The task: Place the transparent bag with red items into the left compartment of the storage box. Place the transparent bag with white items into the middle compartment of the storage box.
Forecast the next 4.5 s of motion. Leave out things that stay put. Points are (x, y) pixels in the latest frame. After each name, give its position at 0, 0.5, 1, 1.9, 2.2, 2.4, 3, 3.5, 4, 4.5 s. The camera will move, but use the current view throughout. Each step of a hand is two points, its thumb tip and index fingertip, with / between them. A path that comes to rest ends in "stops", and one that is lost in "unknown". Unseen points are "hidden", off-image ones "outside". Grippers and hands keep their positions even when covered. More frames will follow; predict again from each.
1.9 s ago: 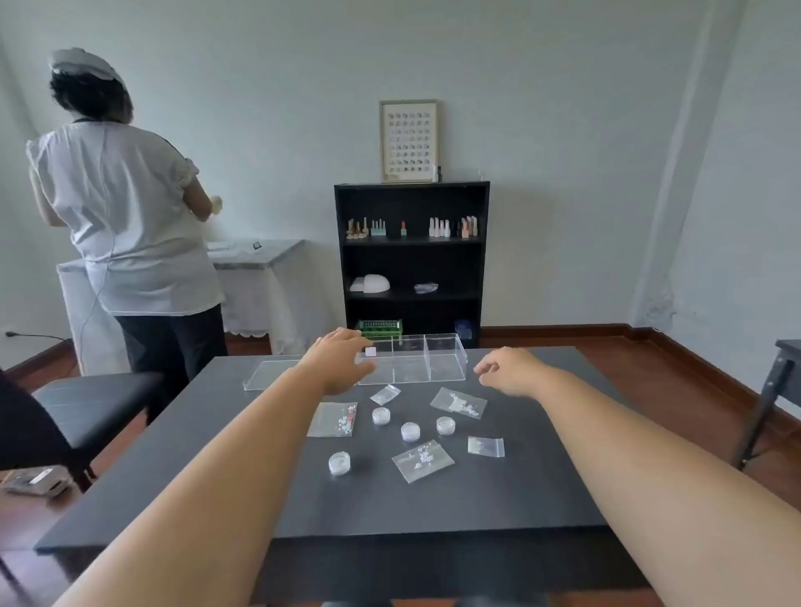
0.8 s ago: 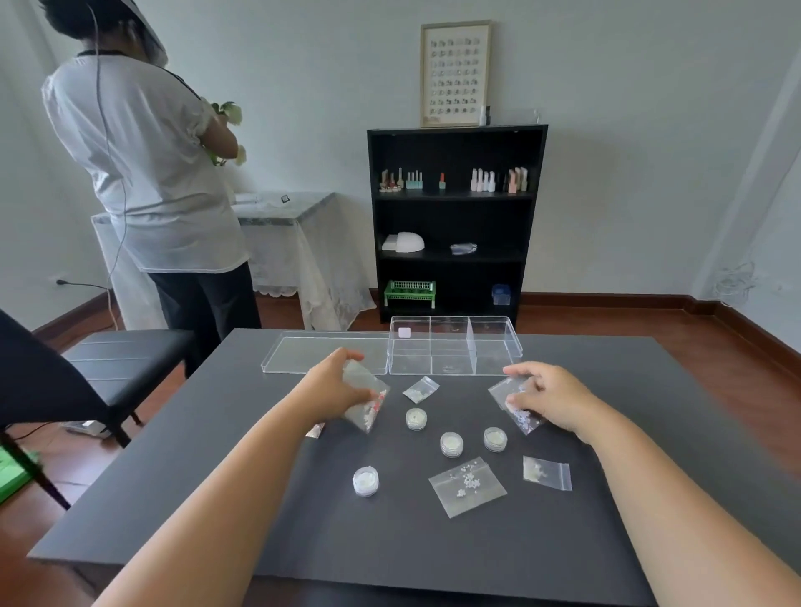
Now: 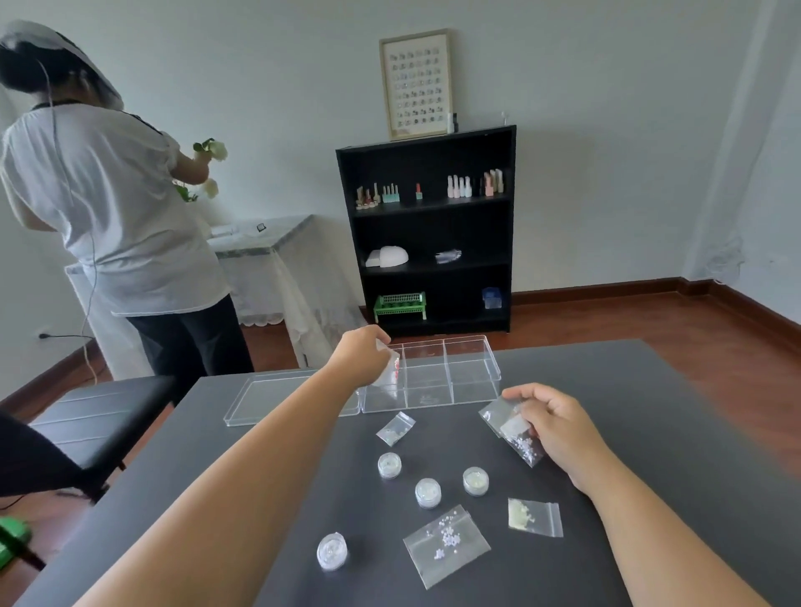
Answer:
transparent bag with red items: (387, 372) (389, 376) (392, 386) (385, 397) hidden hidden hidden hidden hidden hidden
transparent bag with purple and silver items: (514, 431) (509, 433) (511, 434) (377, 366) (383, 398) (393, 400) (386, 386) (386, 386) hidden hidden
large transparent bag with white items: (446, 546) (446, 546) (446, 546) (446, 546) (446, 546) (446, 546) (452, 549) (397, 430) (383, 381) (383, 391)
left hand: (380, 348)/(386, 341) (371, 349)/(387, 337) (372, 356)/(377, 364) (308, 466)/(317, 452) (356, 513)/(369, 490) (379, 516)/(392, 490) (460, 559)/(434, 516) (408, 421)/(377, 398) (390, 362)/(380, 354) (388, 373)/(393, 369)
right hand: (527, 407)/(503, 395) (530, 412)/(499, 397) (528, 413)/(499, 398) (388, 358)/(379, 334) (390, 394)/(386, 375) (386, 390)/(393, 378) (457, 375)/(453, 370) (467, 393)/(457, 370) (468, 400)/(456, 365) (477, 390)/(471, 358)

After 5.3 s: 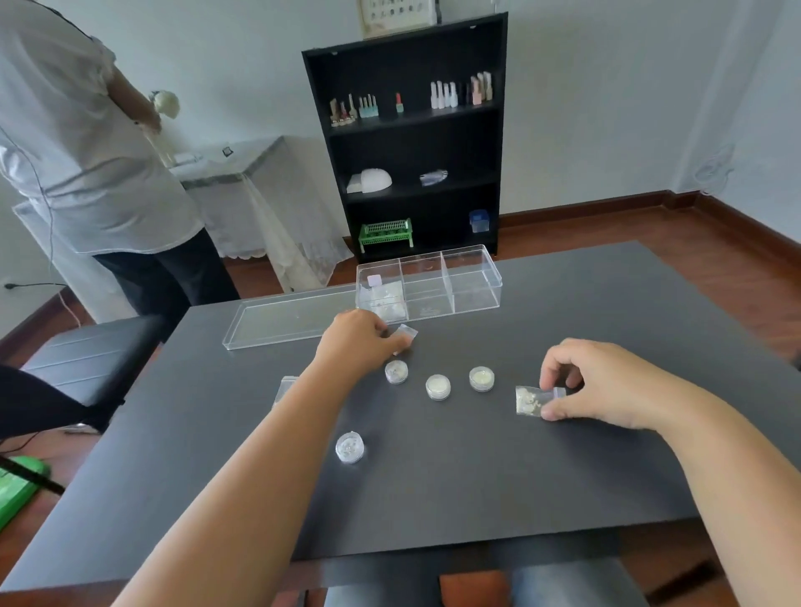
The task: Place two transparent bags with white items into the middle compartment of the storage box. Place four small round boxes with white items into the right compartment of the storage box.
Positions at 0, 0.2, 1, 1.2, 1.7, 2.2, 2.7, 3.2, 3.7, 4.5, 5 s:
small transparent bag with white items: (403, 335) (408, 337) (416, 260) (424, 281) (418, 303) (418, 303) (418, 303) hidden hidden hidden hidden
small transparent bag with cream items: (538, 400) (532, 382) (459, 254) (471, 251) (466, 254) (422, 285) (426, 305) stops
small transparent bag with off-white items: (285, 389) (285, 389) (285, 389) (285, 389) (285, 389) (285, 389) (291, 393) (347, 344) (424, 289) (428, 303) (428, 303)
left hand: (406, 337)/(381, 347) (406, 344)/(397, 341) (417, 252)/(425, 248) (431, 263)/(430, 270) (414, 270)/(417, 281) (307, 321)/(314, 315) (308, 384)/(301, 370) (350, 330)/(345, 322) (423, 270)/(430, 268) (435, 287)/(431, 284) (404, 375)/(412, 357)
right hand: (541, 415)/(547, 395) (545, 378)/(540, 382) (477, 251)/(473, 245) (492, 249)/(486, 242) (489, 249)/(483, 241) (424, 268)/(410, 275) (433, 261)/(410, 264) (489, 272)/(477, 272) (484, 276)/(477, 284) (483, 274)/(476, 279) (479, 380)/(471, 360)

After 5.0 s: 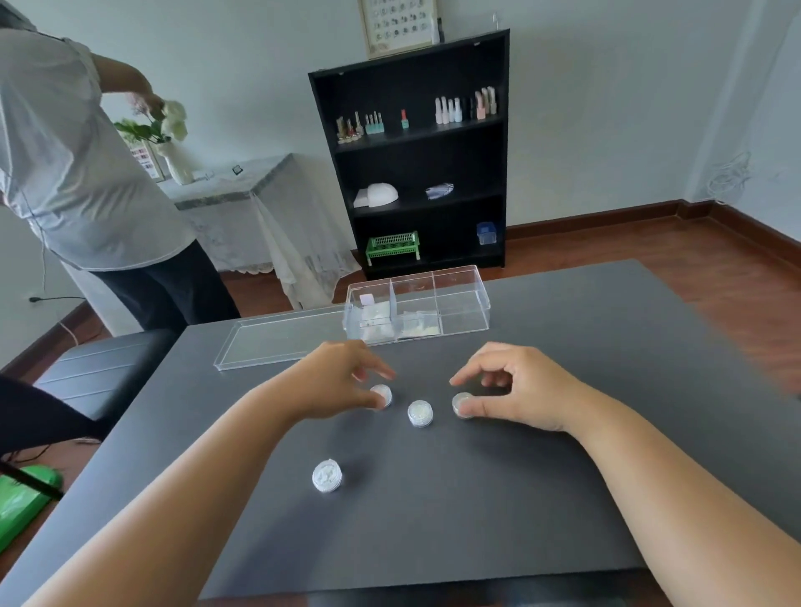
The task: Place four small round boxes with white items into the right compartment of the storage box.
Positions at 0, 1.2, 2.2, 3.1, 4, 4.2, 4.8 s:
small round box with white items: (380, 395) (458, 310) (451, 323) stops
small round box with white items: (463, 404) (505, 352) (467, 297) (471, 320) stops
small round box with white items: (327, 476) (327, 476) (327, 476) (321, 476) (441, 271) (454, 278) (450, 310)
small round box with white items: (421, 413) (421, 413) (421, 413) (421, 413) (513, 368) (518, 364) (517, 363)
left hand: (385, 401)/(395, 382) (465, 313)/(456, 308) (367, 405)/(372, 391) (331, 493)/(343, 458) (449, 276)/(460, 266) (457, 281)/(467, 277) (450, 294)/(464, 305)
right hand: (458, 408)/(451, 386) (498, 362)/(488, 344) (453, 306)/(450, 296) (432, 298)/(425, 310) (507, 377)/(493, 369) (509, 374)/(494, 366) (504, 370)/(495, 364)

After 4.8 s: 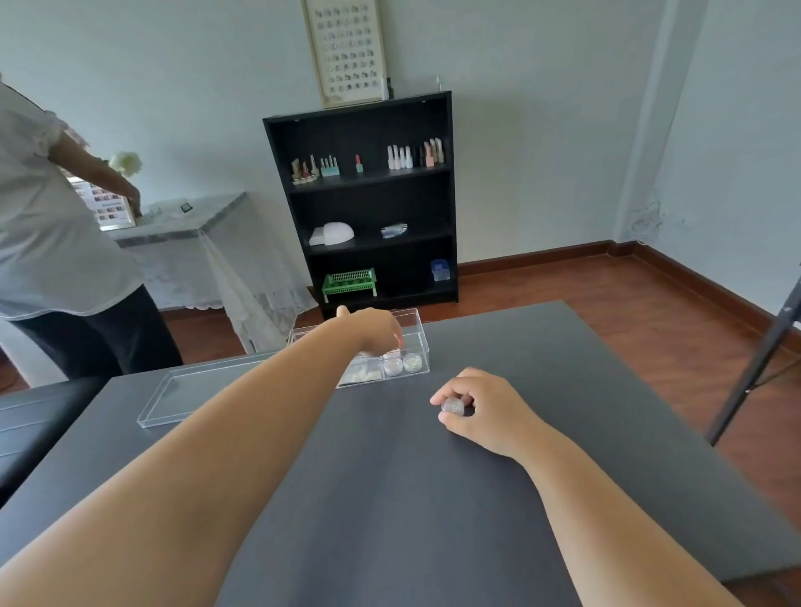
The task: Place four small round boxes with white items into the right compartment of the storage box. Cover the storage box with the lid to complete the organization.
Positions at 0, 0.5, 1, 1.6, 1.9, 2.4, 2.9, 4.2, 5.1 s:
small round box with white items: (453, 407) (421, 327) (406, 347) stops
clear rectangular storage box lid: (213, 389) (213, 389) (219, 390) (195, 425) (231, 451) (321, 374) (360, 350) (351, 333) (351, 337)
left hand: (392, 338)/(406, 348) (278, 351)/(294, 348) (210, 420)/(214, 400) (169, 445)/(177, 447) (193, 447)/(200, 452) (264, 381)/(224, 329) (335, 400)/(268, 317) (318, 361)/(275, 320) (319, 370)/(287, 329)
right hand: (441, 414)/(432, 409) (420, 333)/(406, 322) (390, 350)/(394, 338) (381, 329)/(363, 328) (329, 440)/(306, 404) (403, 363)/(394, 351) (435, 347)/(443, 346) (411, 342)/(424, 319) (413, 346)/(427, 322)

